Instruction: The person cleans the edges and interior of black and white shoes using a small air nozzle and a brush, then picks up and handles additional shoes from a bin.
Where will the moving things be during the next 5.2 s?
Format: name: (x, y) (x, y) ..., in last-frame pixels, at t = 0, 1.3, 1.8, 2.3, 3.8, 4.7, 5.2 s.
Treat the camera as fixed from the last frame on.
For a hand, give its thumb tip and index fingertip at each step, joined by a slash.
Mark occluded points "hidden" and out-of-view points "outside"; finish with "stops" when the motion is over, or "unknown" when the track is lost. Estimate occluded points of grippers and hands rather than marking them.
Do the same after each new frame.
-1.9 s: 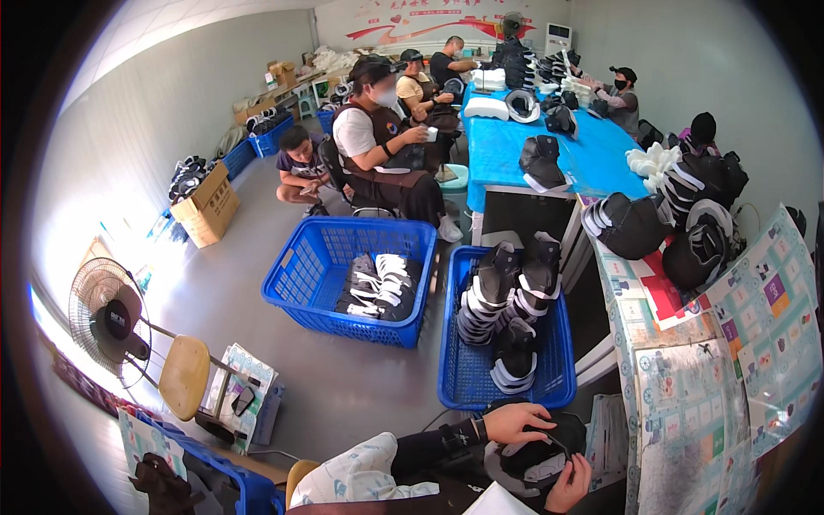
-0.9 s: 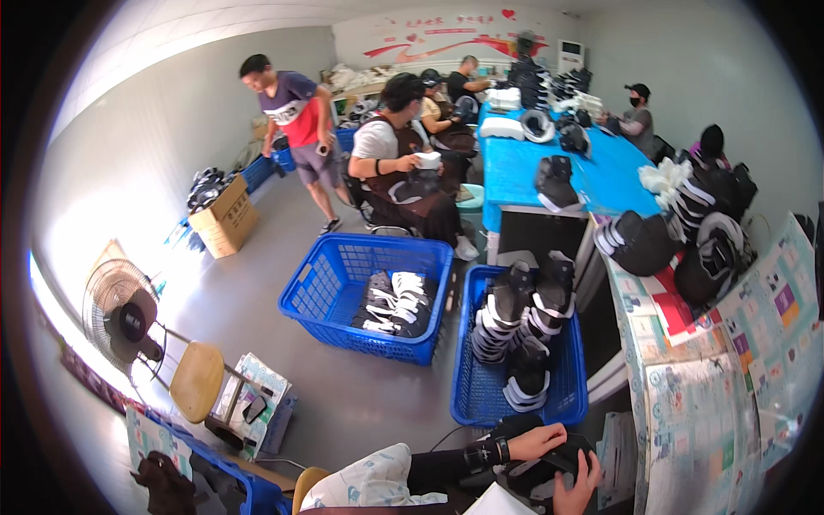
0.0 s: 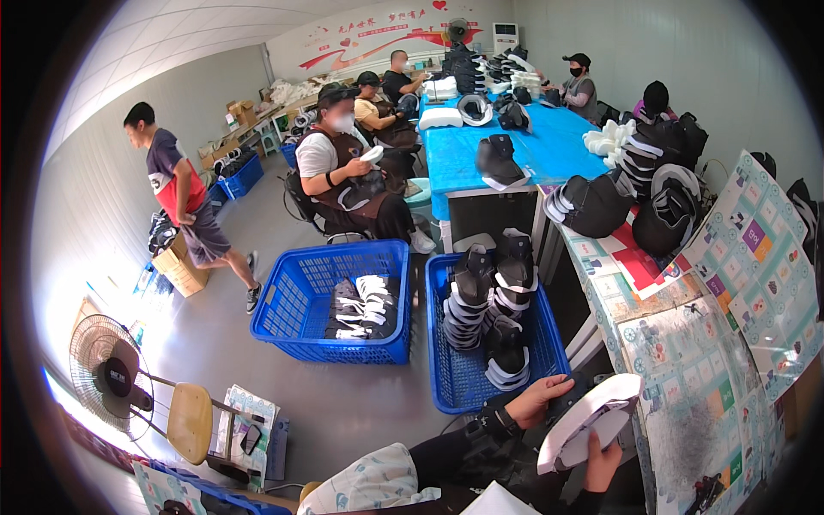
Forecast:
black and white shoe: (586, 418) (600, 434) (609, 431) (654, 415) (691, 390) (678, 395) (677, 407)
red and black air spray gun with hoses: (706, 492) (706, 492) (706, 492) (706, 492) (705, 492) (707, 483) (720, 503)
left hand: (570, 382)/(579, 382) (487, 312)/(480, 262) (463, 249)/(508, 307) (640, 387)/(638, 398) (697, 347)/(684, 345) (685, 350)/(678, 345) (685, 359)/(686, 342)
right hand: (596, 431)/(594, 428) (605, 449)/(612, 438) (611, 437)/(616, 430) (628, 443)/(627, 440) (687, 511)/(706, 508) (700, 495)/(720, 484) (719, 498)/(728, 493)

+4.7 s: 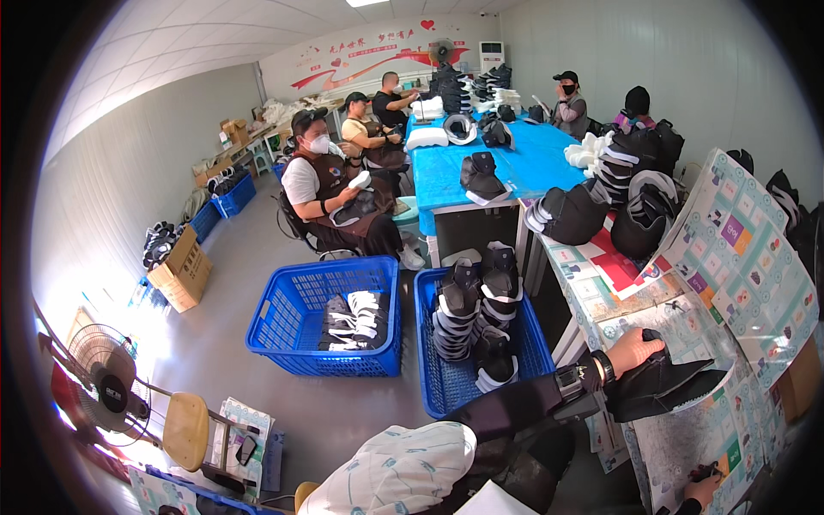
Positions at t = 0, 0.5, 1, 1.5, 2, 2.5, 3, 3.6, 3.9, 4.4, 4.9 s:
black and white shoe: (661, 386) (659, 396) (674, 367) (671, 368) (670, 370) (672, 371) (674, 374) (679, 372) (682, 380) (681, 381) (672, 383)
red and black air spray gun with hoses: (706, 475) (721, 491) (682, 466) (691, 436) (686, 435) (688, 455) (682, 442) (673, 454) (683, 457) (679, 445) (684, 448)
left hand: (663, 342)/(657, 338) (662, 348)/(663, 334) (681, 334)/(678, 333) (680, 335)/(671, 328) (681, 338)/(670, 328) (682, 339)/(676, 332) (679, 343)/(679, 336) (690, 336)/(691, 324) (687, 345)/(688, 341) (693, 346)/(690, 342) (682, 344)/(685, 338)
right hand: (700, 487)/(720, 475) (718, 487)/(728, 481) (667, 478)/(672, 467) (681, 438)/(686, 428) (679, 444)/(683, 438) (683, 455)/(689, 450) (669, 454)/(672, 452) (659, 469)/(662, 454) (673, 469)/(676, 459) (669, 455)/(675, 450) (676, 457)/(678, 452)

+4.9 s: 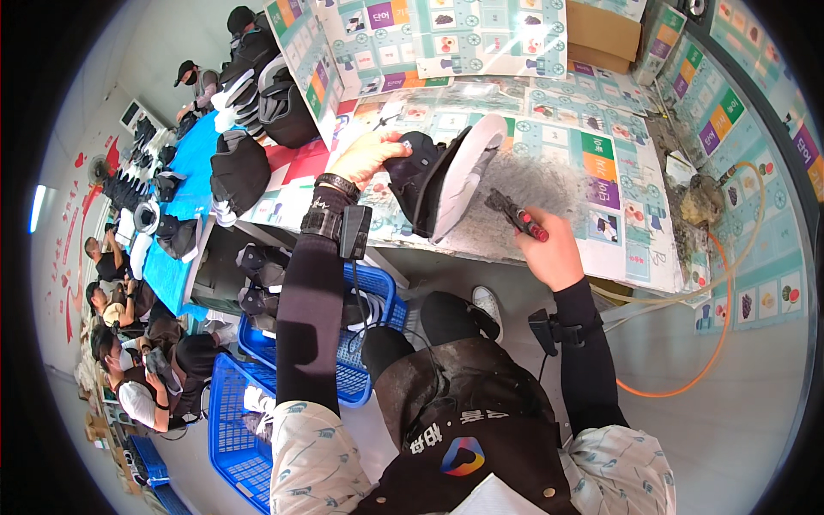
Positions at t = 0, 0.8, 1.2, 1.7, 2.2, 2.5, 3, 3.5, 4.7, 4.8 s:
black and white shoe: (443, 178) (434, 193) (448, 197) (450, 201) (436, 212) (436, 212) (437, 213) (442, 212) (400, 138) (421, 143)
red and black air spray gun with hoses: (516, 215) (528, 231) (526, 200) (531, 210) (512, 219) (511, 226) (501, 257) (514, 249) (593, 244) (589, 242)
left hand: (406, 146)/(408, 137) (422, 131)/(424, 135) (430, 145)/(427, 152) (434, 144)/(427, 146) (415, 159)/(408, 157) (415, 161)/(409, 159) (414, 162)/(409, 163) (416, 162)/(411, 165) (436, 137)/(427, 126) (457, 143)/(446, 134)
right hand: (522, 227)/(521, 218) (533, 253)/(525, 240) (529, 221)/(527, 210) (533, 228)/(535, 218) (520, 240)/(517, 236) (515, 249)/(509, 244) (509, 278)/(504, 276) (518, 269)/(517, 260) (584, 265)/(578, 235) (581, 263)/(575, 235)

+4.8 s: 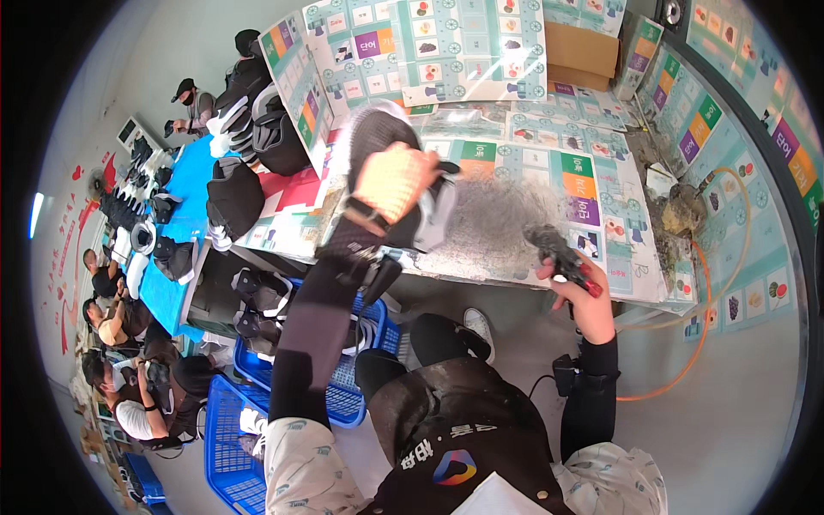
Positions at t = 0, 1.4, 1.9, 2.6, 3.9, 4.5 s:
black and white shoe: (399, 174) (433, 146) (428, 154) (401, 204) (396, 224) (402, 239)
red and black air spray gun with hoses: (563, 259) (515, 238) (506, 235) (500, 244) (569, 220) (569, 238)
left hand: (433, 172)/(423, 164) (455, 179)/(460, 159) (466, 190)/(459, 176) (422, 245)/(419, 231) (348, 233)/(342, 220) (336, 256)/(336, 233)
right hand: (556, 280)/(549, 253) (522, 254)/(520, 236) (516, 245)/(519, 235) (504, 258)/(503, 250) (564, 244)/(574, 224) (478, 237)/(458, 240)

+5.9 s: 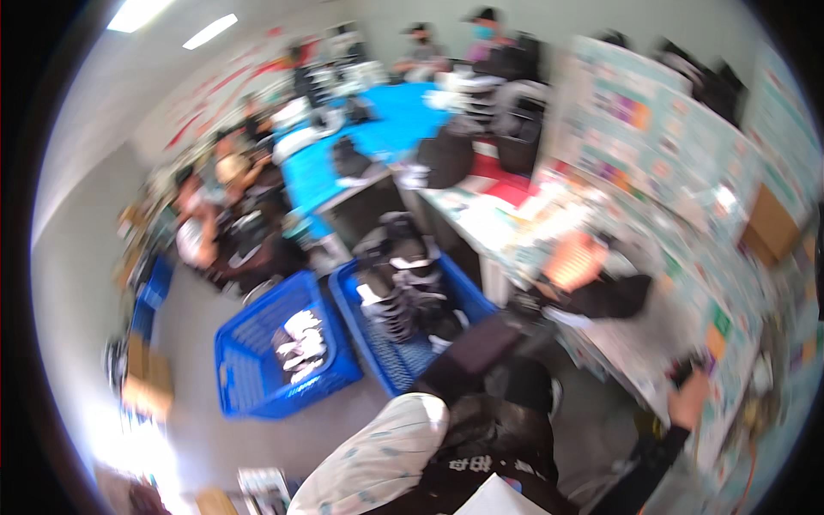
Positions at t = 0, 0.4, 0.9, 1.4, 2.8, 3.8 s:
black and white shoe: (599, 286) (611, 288) (612, 286) (611, 287) (611, 287) (473, 284)
left hand: (598, 250)/(592, 246) (630, 258)/(607, 255) (625, 261)/(606, 259) (611, 266)/(601, 268) (605, 268)/(599, 273) (428, 282)/(438, 285)
right hand: (680, 388)/(698, 365) (681, 374)/(703, 360) (687, 385)/(705, 369) (685, 383)/(707, 365) (687, 384)/(703, 370) (672, 371)/(684, 357)

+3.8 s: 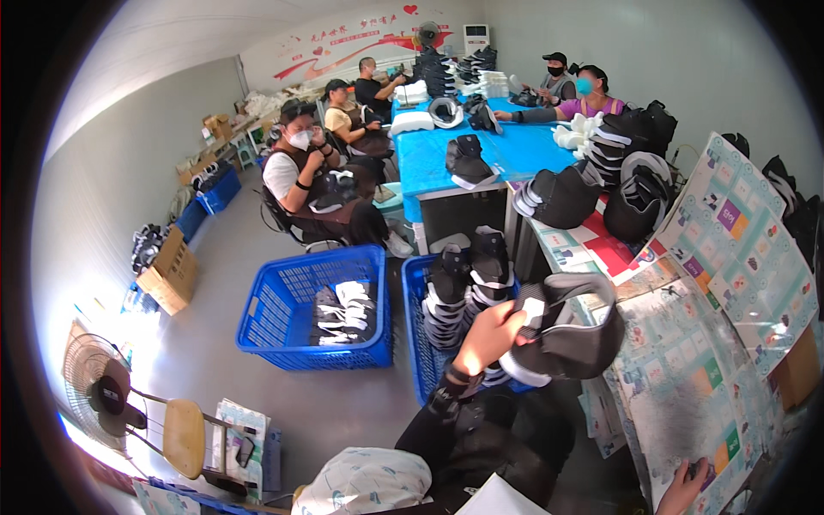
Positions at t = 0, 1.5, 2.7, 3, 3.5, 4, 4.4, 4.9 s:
black and white shoe: (566, 328) (518, 367) (667, 356) (670, 374) (669, 373) (684, 345) (667, 358) (679, 345)
red and black air spray gun with hoses: (700, 474) (693, 471) (688, 469) (676, 466) (660, 470) (666, 488) (642, 483) (661, 488)
left hand: (529, 311)/(534, 317) (496, 348)/(494, 353) (673, 328)/(657, 334) (677, 343)/(662, 346) (674, 341)/(660, 344) (688, 315)/(680, 305) (680, 330)/(675, 318) (690, 316)/(694, 305)
right hand: (682, 467)/(696, 458) (674, 470)/(698, 456) (676, 472)/(684, 461) (666, 464)/(668, 460) (645, 474)/(647, 472) (652, 488)/(661, 479) (633, 487)/(639, 483) (646, 492)/(659, 480)

